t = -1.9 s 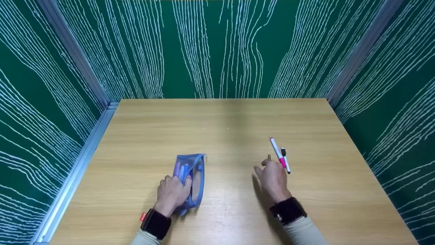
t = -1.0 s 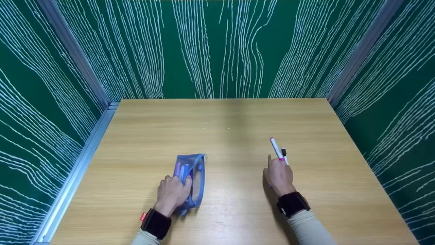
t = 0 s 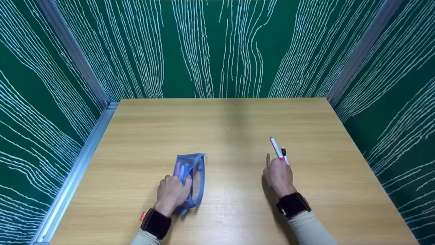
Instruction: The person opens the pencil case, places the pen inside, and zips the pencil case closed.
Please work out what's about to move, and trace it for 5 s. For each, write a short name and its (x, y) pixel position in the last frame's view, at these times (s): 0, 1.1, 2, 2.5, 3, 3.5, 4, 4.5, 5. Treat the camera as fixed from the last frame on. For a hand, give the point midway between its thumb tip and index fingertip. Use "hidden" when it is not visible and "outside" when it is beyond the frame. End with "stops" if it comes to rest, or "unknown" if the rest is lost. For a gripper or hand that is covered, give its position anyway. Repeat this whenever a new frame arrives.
slim pen with blue cap: (268, 170) (242, 172) (218, 177) (207, 179) (200, 180) (195, 182) (192, 183) hidden hidden
right hand: (279, 170) (251, 170) (226, 175) (214, 177) (207, 178) (202, 180) (199, 181) (206, 176) (219, 172)

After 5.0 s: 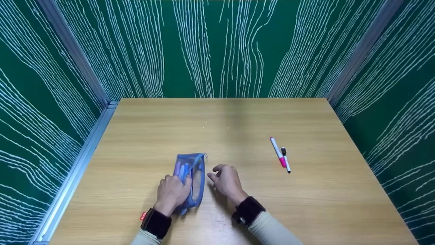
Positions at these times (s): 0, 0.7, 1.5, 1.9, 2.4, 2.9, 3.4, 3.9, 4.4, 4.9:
white marker with pink cap: (278, 152) (278, 152) (278, 152) (278, 152) (278, 152) (278, 151) (277, 151) (276, 153) (271, 153) (265, 156)
right hand: (219, 171) (240, 165) (264, 155) (274, 151) (282, 151) (286, 151) (288, 153) (288, 154) (282, 156) (273, 158)

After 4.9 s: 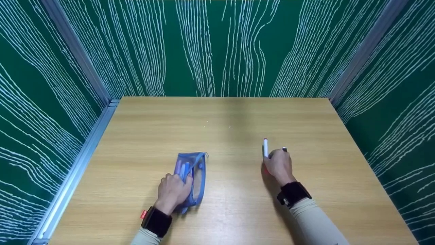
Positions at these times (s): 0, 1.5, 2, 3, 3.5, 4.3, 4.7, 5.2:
white marker with pink cap: (266, 156) (240, 165) (233, 169) (208, 176) (199, 178) (195, 180) stops
right hand: (274, 158) (249, 167) (241, 170) (217, 179) (208, 182) (207, 181) (215, 177) (230, 170)

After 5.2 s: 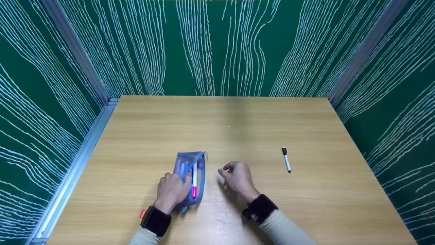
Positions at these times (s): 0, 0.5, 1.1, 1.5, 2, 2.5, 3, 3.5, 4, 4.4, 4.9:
small white marker with black cap: (286, 160) (286, 160) (286, 160) (286, 160) (286, 160) (287, 158) (287, 160) (281, 158) (274, 157) (267, 160) (257, 161)
right hand: (229, 169) (246, 164) (263, 159) (275, 154) (288, 152) (295, 159) (298, 160) (291, 157) (281, 157) (274, 160) (265, 162)

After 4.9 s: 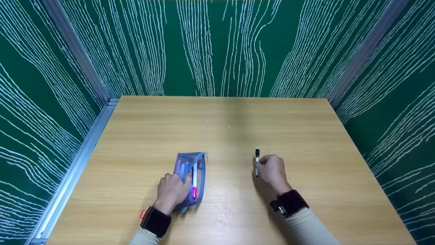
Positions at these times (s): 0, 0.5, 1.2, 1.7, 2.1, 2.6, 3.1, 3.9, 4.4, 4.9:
small white marker with black cap: (257, 162) (248, 165) (236, 169) (228, 172) (219, 175) (208, 179) (200, 179) (193, 183) stops
right hand: (264, 163) (255, 166) (243, 170) (235, 173) (227, 176) (216, 180) (208, 181) (202, 181) (204, 179) (211, 177)

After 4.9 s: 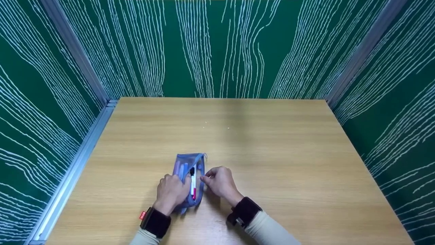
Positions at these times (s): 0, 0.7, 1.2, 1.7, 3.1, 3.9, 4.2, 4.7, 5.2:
left hand: (194, 180) (197, 179) (203, 179) (205, 178) (210, 151) (212, 149) (213, 151) stops
right hand: (211, 178) (218, 176) (221, 175) (223, 175) (230, 182) (231, 183) (231, 182) (230, 180) (226, 169)

